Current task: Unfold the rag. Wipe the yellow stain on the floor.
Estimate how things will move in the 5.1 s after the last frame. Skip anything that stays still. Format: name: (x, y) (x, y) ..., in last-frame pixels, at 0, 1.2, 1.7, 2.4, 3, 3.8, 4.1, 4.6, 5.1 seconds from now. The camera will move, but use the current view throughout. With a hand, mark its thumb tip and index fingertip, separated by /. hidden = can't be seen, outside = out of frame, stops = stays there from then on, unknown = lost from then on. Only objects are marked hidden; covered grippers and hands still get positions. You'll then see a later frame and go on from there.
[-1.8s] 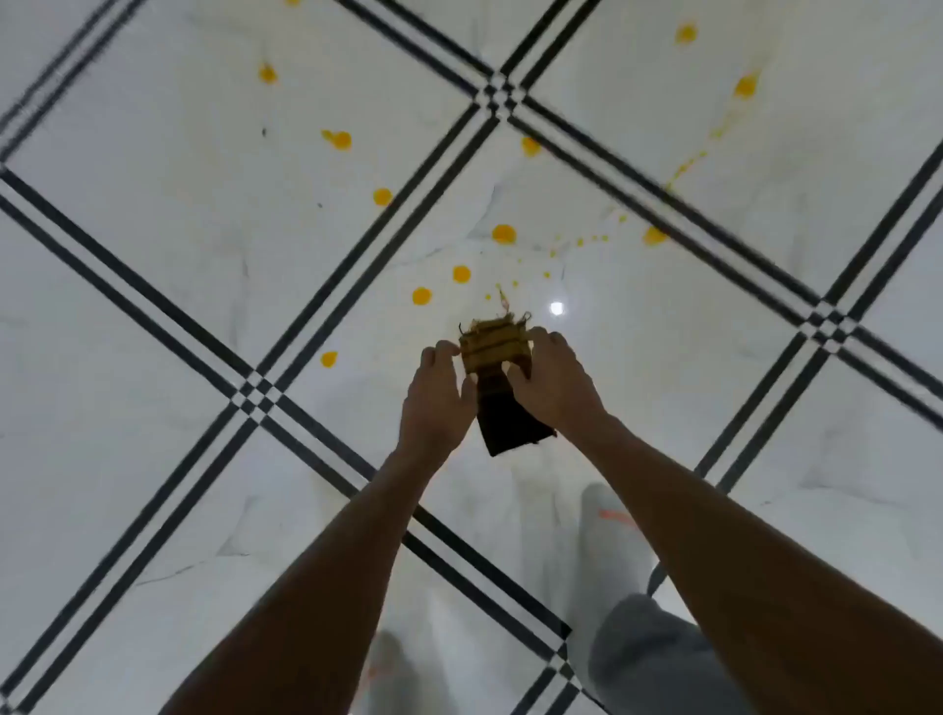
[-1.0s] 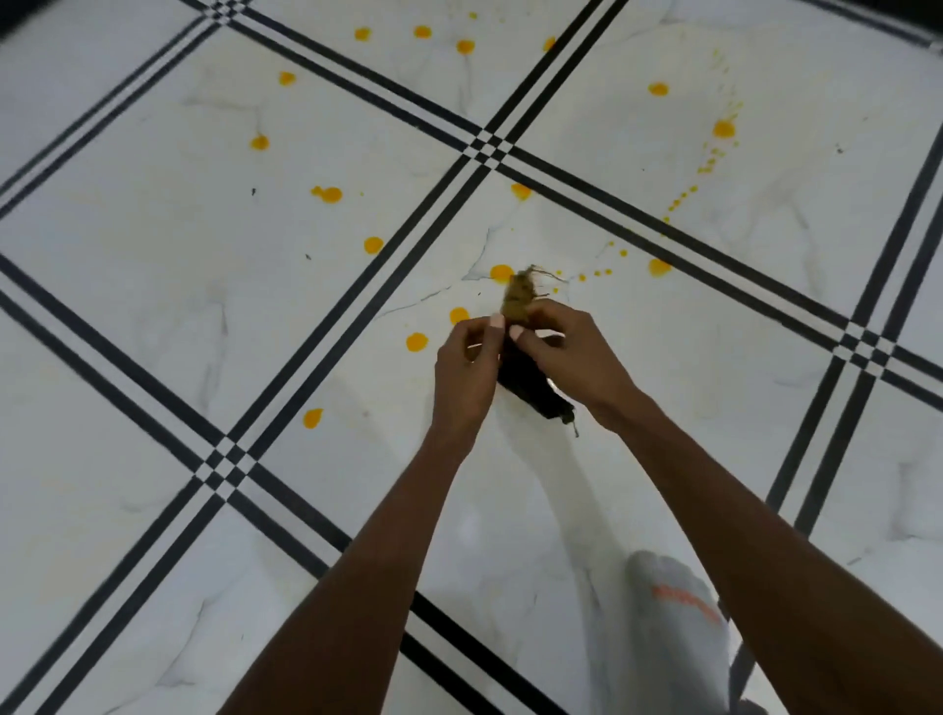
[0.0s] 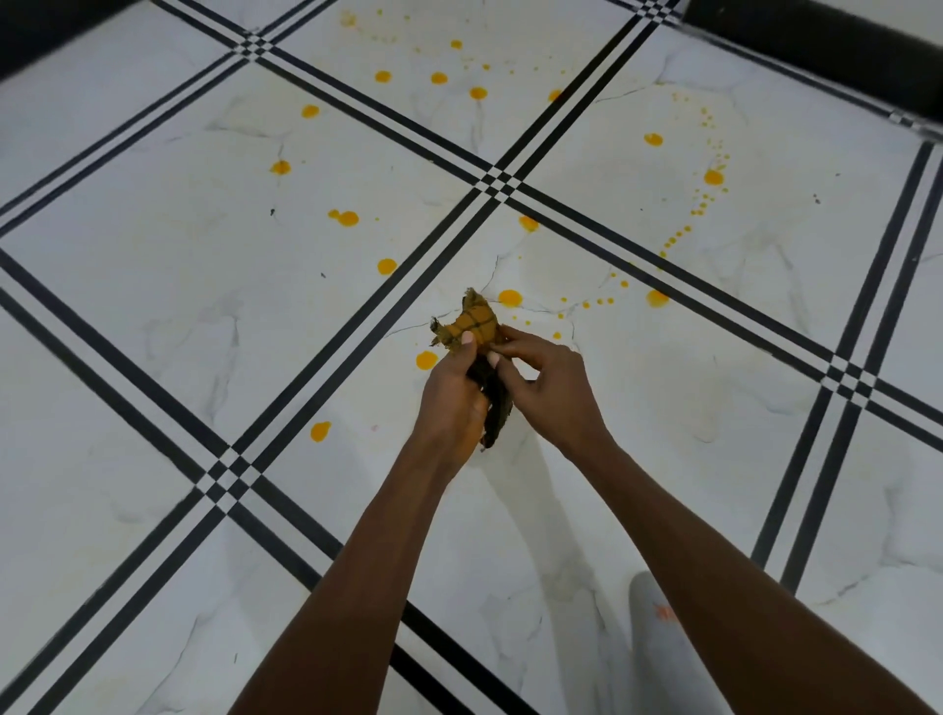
yellow and black plaid rag: (479, 358) (499, 369) (538, 366) (520, 407) (399, 353) (406, 324) (485, 386) (619, 344) (598, 243)
left hand: (469, 338)/(498, 333) (501, 347)/(494, 340) (477, 354)/(470, 340) (338, 364)/(342, 355) (291, 374)/(287, 339) (275, 373)/(278, 344) (293, 372)/(280, 342) (474, 328)/(472, 295) (474, 299)/(466, 259)
right hand: (499, 354)/(488, 344) (516, 328)/(502, 345) (615, 302)/(591, 316) (506, 407)/(512, 377) (362, 365)/(365, 321) (359, 333)/(373, 295) (451, 400)/(447, 353) (586, 348)/(590, 308) (576, 244)/(573, 215)

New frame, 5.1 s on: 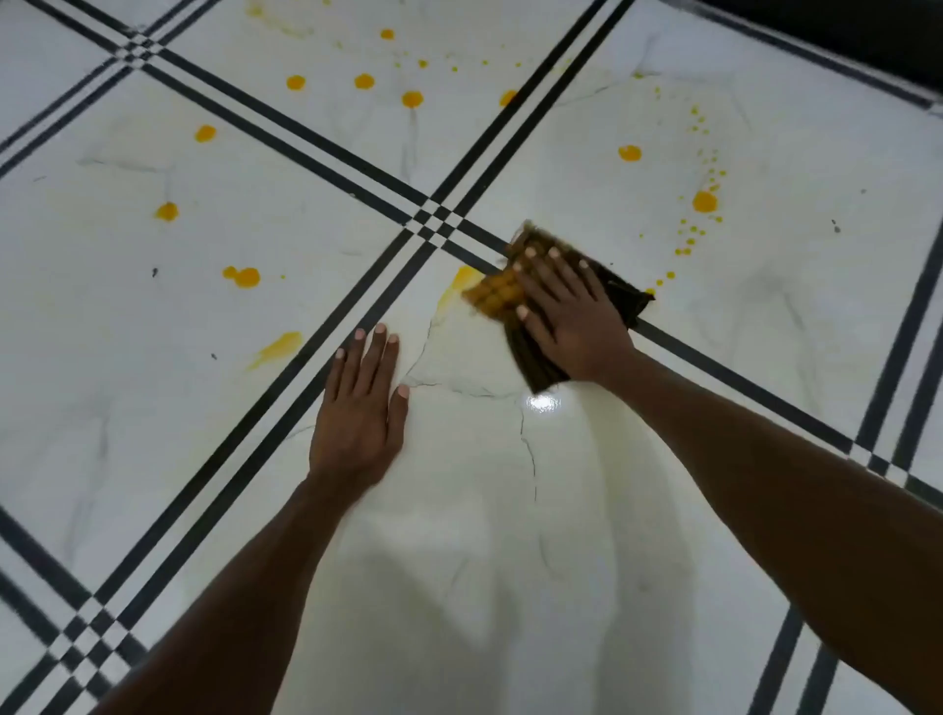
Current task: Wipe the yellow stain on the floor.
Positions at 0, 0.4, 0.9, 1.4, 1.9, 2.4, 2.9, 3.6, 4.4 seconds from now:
yellow and black plaid rag: (554, 304) (495, 368) (546, 356) (506, 401) (509, 411) (647, 249) (615, 348) (648, 291) (699, 145)
left hand: (396, 386)/(386, 334) (391, 382)/(380, 333) (392, 383)/(373, 334) (441, 351)/(423, 318) (512, 361)/(505, 348) (584, 302)/(604, 270) (504, 291)/(514, 269) (516, 258)/(508, 218) (533, 191)/(530, 154)
right hand: (526, 307)/(524, 266) (463, 386)/(443, 335) (509, 374)/(497, 322) (500, 390)/(485, 359) (547, 377)/(559, 366) (677, 326)/(679, 301) (582, 344)/(597, 301) (611, 288)/(624, 242) (673, 128)/(694, 105)

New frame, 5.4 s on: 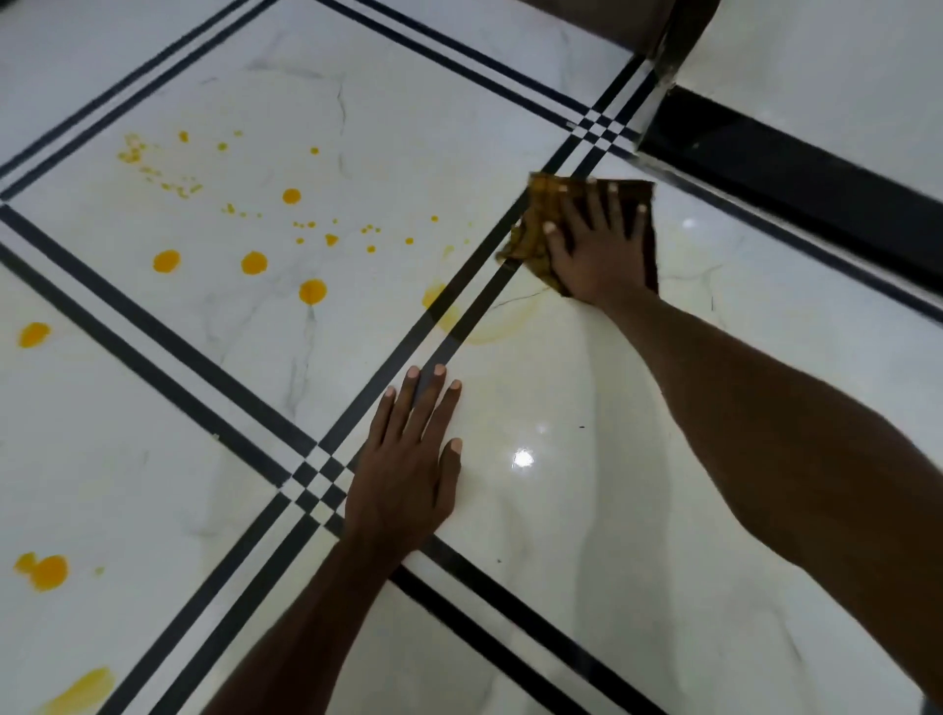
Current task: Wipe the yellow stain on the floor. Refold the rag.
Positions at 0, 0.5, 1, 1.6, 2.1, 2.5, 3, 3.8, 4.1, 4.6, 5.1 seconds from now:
yellow and black plaid rag: (584, 236) (574, 266) (558, 330) (679, 356) (653, 411) (507, 464) (513, 455) (526, 452) (553, 400) (554, 408) (578, 443)
left hand: (454, 437)/(450, 378) (361, 415)/(336, 366) (339, 425)/(328, 367) (340, 428)/(329, 368) (354, 441)/(347, 386) (452, 464)/(450, 446) (510, 507)/(505, 495) (550, 358)/(524, 389) (586, 281)/(552, 284) (576, 266)/(554, 273) (546, 401)/(558, 410)
right hand: (551, 224)/(562, 191) (529, 257)/(542, 219) (514, 328)/(516, 280) (639, 341)/(663, 299) (611, 405)/(621, 351) (512, 467)/(501, 428) (554, 529)/(556, 510) (565, 457)/(566, 446) (627, 403)/(601, 358) (675, 332)/(639, 306) (703, 345)/(657, 349)

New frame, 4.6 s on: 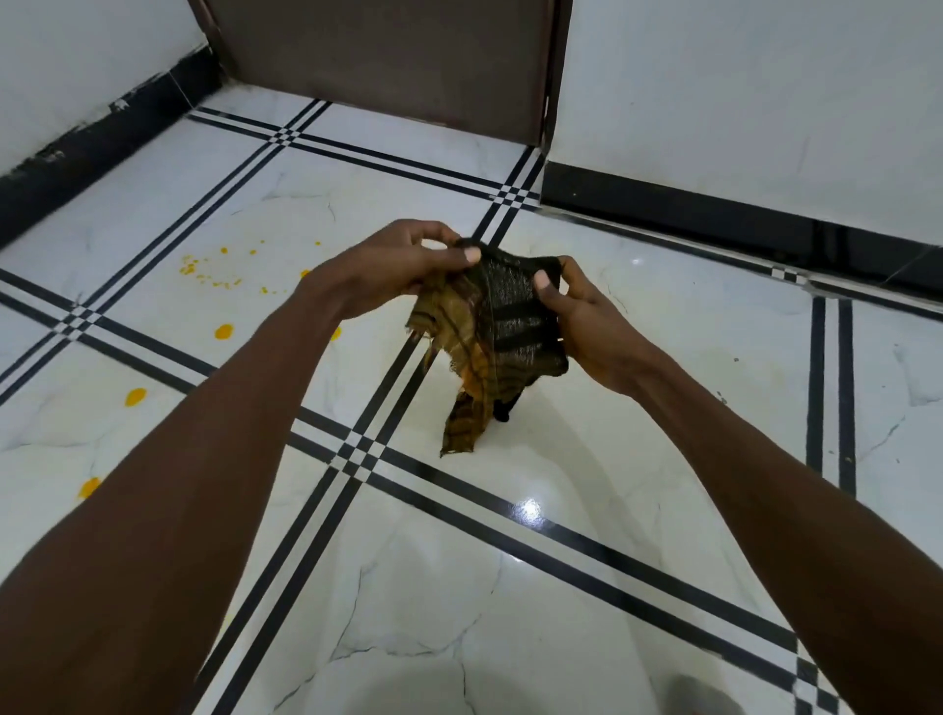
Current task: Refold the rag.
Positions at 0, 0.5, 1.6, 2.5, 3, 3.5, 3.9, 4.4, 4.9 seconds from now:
yellow and black plaid rag: (489, 332) (517, 366) (505, 325) (525, 322) (450, 281) hidden hidden outside (3, 606)
left hand: (476, 249)/(471, 259) (489, 338)/(502, 352) (458, 290)/(473, 299) (472, 304)/(458, 315) (362, 184)/(389, 229) unknown
right hand: (537, 275)/(525, 273) (566, 289)/(552, 304) (551, 343)/(552, 314) (563, 293)/(552, 295) (498, 210)/(478, 229) unknown

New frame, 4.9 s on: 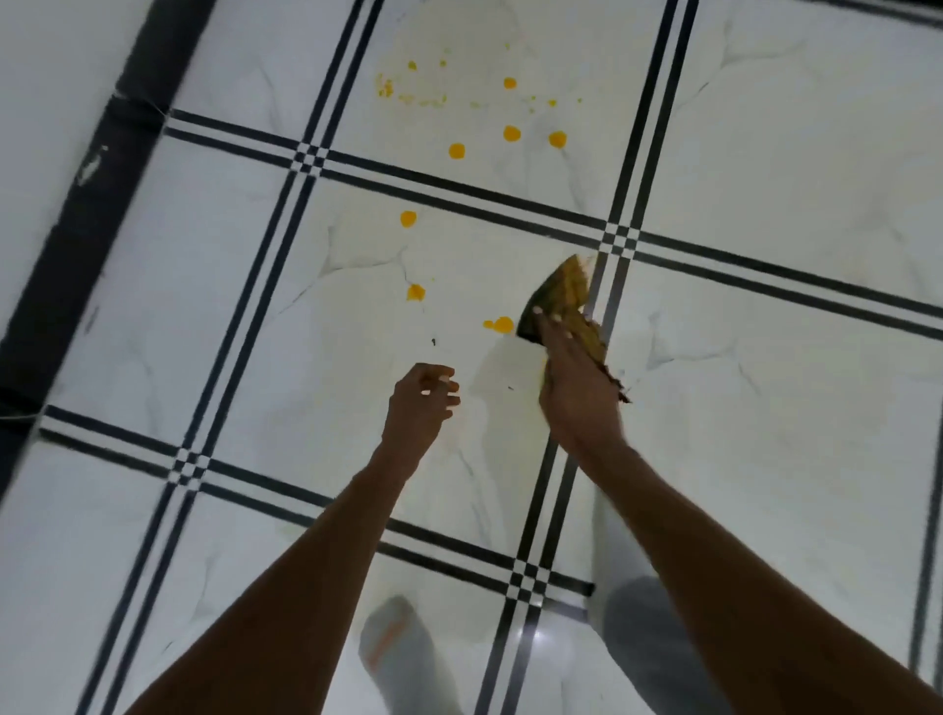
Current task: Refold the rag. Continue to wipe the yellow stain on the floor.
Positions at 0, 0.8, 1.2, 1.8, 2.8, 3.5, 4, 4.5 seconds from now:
yellow and black plaid rag: (563, 317) (479, 267) (499, 250) (427, 325) (432, 292) (451, 207) (494, 226) (468, 293)
left hand: (440, 382)/(450, 377) (370, 307)/(365, 290) (353, 312)/(344, 286) (348, 311)/(338, 282) (335, 279)/(317, 252) (340, 281)/(318, 254) (343, 280)/(318, 255) (438, 250)/(430, 254)
right hand: (551, 362)/(540, 311) (444, 275)/(454, 241) (468, 247)/(481, 216) (403, 332)/(397, 299) (420, 310)/(393, 288) (422, 211)/(424, 181) (465, 230)/(466, 198) (471, 253)/(473, 218)

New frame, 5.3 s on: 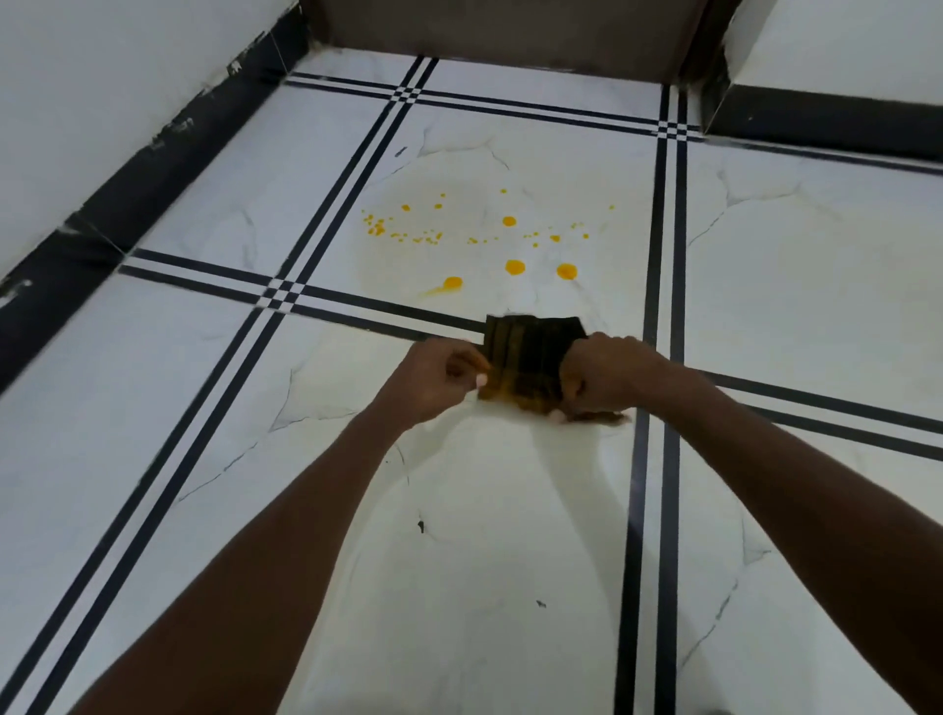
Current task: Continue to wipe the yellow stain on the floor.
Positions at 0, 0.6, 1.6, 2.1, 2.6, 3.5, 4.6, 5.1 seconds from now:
yellow and black plaid rag: (536, 364) (585, 287) (480, 287) (510, 190) (390, 205) (411, 236) (550, 266) (511, 257)
left hand: (480, 380)/(484, 373) (385, 325)/(365, 301) (381, 315)/(364, 302) (366, 276)/(346, 249) (365, 274)/(340, 252) (360, 271)/(330, 251) (469, 252)/(462, 223) (450, 242)/(443, 228)
right hand: (554, 401)/(579, 390) (560, 272)/(569, 248) (449, 292)/(443, 257) (486, 182)/(497, 163) (367, 207)/(358, 191) (383, 245)/(372, 220) (531, 282)/(515, 250) (482, 269)/(470, 239)

